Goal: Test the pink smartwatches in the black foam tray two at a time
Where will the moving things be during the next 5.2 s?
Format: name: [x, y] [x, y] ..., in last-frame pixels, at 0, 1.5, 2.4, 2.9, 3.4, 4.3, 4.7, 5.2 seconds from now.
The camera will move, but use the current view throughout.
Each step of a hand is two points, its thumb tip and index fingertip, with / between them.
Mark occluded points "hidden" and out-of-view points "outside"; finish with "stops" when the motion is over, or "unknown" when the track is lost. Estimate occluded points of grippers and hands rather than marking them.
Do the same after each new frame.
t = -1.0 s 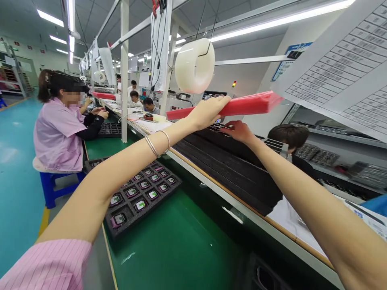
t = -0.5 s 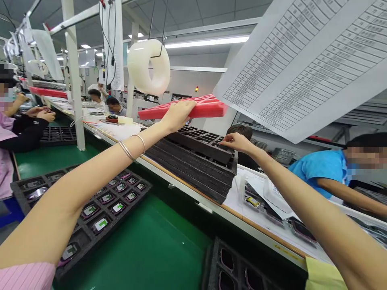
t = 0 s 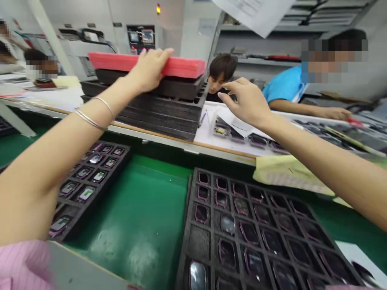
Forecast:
red foam tray: [147, 64] [176, 86] stops
pink smartwatch: [198, 275] outside outside outside outside outside outside outside
pink smartwatch: [229, 285] outside outside outside outside outside outside outside
left hand: [163, 75]/[171, 49] outside/[229, 275] outside/[229, 282] outside outside outside outside/[234, 284] outside/[229, 282]

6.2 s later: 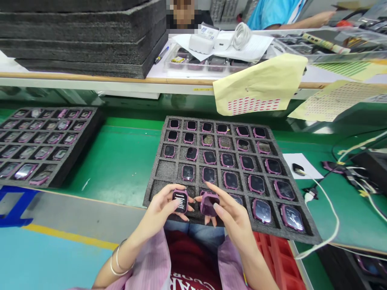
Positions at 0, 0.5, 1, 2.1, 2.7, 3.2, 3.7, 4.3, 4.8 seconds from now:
pink smartwatch: [180, 201] [165, 193] [160, 192] stops
pink smartwatch: [210, 204] [222, 202] [232, 208] [239, 211] [234, 209] [230, 213] [227, 214] [231, 214] [230, 217]
pink smartwatch: hidden [207, 202] [210, 202] [204, 204] [201, 204] [200, 208] [201, 210] [199, 208] [198, 208]
left hand: [182, 198]/[186, 187] [169, 198]/[169, 178] [205, 203]/[202, 196] [212, 208]/[211, 193] [208, 208]/[206, 188] [204, 211]/[206, 194] [206, 215]/[206, 196] [204, 211]/[203, 189] [204, 213]/[203, 193]
right hand: [213, 202]/[207, 182] [229, 207]/[222, 183] [239, 211]/[228, 191] [247, 213]/[238, 194] [242, 212]/[232, 192] [235, 216]/[223, 197] [233, 216]/[221, 198] [237, 216]/[224, 196] [237, 219]/[223, 198]

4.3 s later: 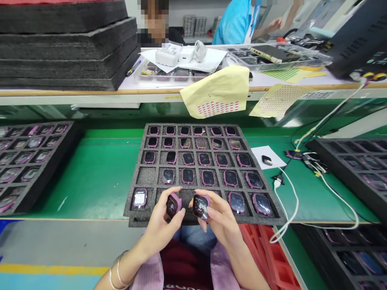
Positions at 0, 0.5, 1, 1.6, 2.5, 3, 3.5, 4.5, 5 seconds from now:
pink smartwatch: [201, 206] [200, 209] [200, 199] [201, 203] [188, 202] stops
pink smartwatch: [174, 205] [173, 206] [175, 199] [176, 202] [164, 202] [165, 198] [169, 202] [168, 204] [170, 207]
pink smartwatch: hidden hidden hidden hidden hidden [212, 200] [212, 203] [207, 204] [209, 208]
left hand: [181, 209]/[180, 188] [181, 210]/[179, 191] [176, 206]/[176, 182] [176, 204]/[178, 188] [170, 204]/[169, 185] [175, 205]/[168, 181] [180, 206]/[175, 191] [178, 207]/[174, 190] [178, 210]/[177, 197]
right hand: [206, 207]/[196, 191] [206, 209]/[195, 193] [201, 201]/[198, 179] [201, 201]/[197, 183] [201, 203]/[197, 189] [215, 199]/[217, 189] [204, 202]/[203, 199] [213, 204]/[200, 187] [216, 205]/[201, 190]

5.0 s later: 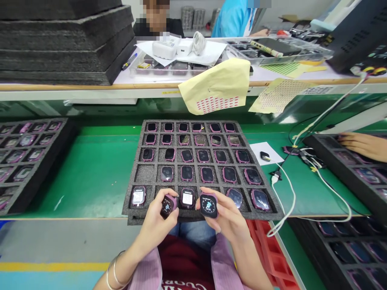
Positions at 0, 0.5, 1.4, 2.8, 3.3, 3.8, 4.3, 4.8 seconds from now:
left hand: [177, 208]/[176, 195] [175, 208]/[175, 194] [174, 204]/[172, 191] [188, 214]/[179, 198] unknown
right hand: [215, 202]/[200, 187] [214, 203]/[202, 188] [212, 204]/[201, 188] [218, 217]/[201, 192] [217, 222]/[198, 194] [218, 208]/[204, 189] [213, 201]/[204, 186] [215, 202]/[207, 186]

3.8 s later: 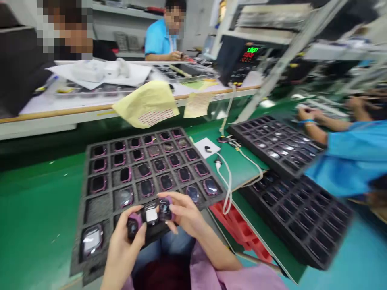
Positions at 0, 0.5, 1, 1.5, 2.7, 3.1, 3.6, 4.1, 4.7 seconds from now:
pink smartwatch: [133, 227] [133, 224] [130, 225] [131, 218] [132, 223] [134, 224] [133, 223] [134, 224] [130, 225]
right hand: [170, 207]/[158, 195] [166, 203]/[157, 192] [167, 203]/[159, 192] [166, 204]/[156, 192] [164, 205]/[156, 189] [163, 206]/[155, 195] stops

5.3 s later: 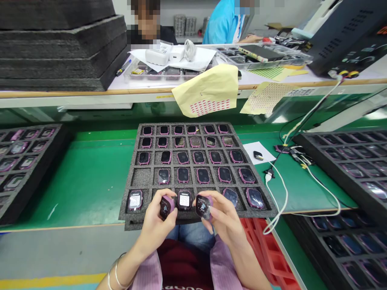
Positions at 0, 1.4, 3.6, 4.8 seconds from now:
pink smartwatch: [167, 206] [174, 205] [167, 208] [178, 205]
pink smartwatch: [204, 206] [202, 205] [207, 217] [203, 203]
left hand: [174, 207]/[173, 195] [184, 210]/[181, 193] [197, 210]/[191, 196] [181, 206]/[183, 189]
right hand: [209, 207]/[201, 193] [207, 207]/[200, 191] [215, 224]/[199, 202] [204, 206]/[199, 183]

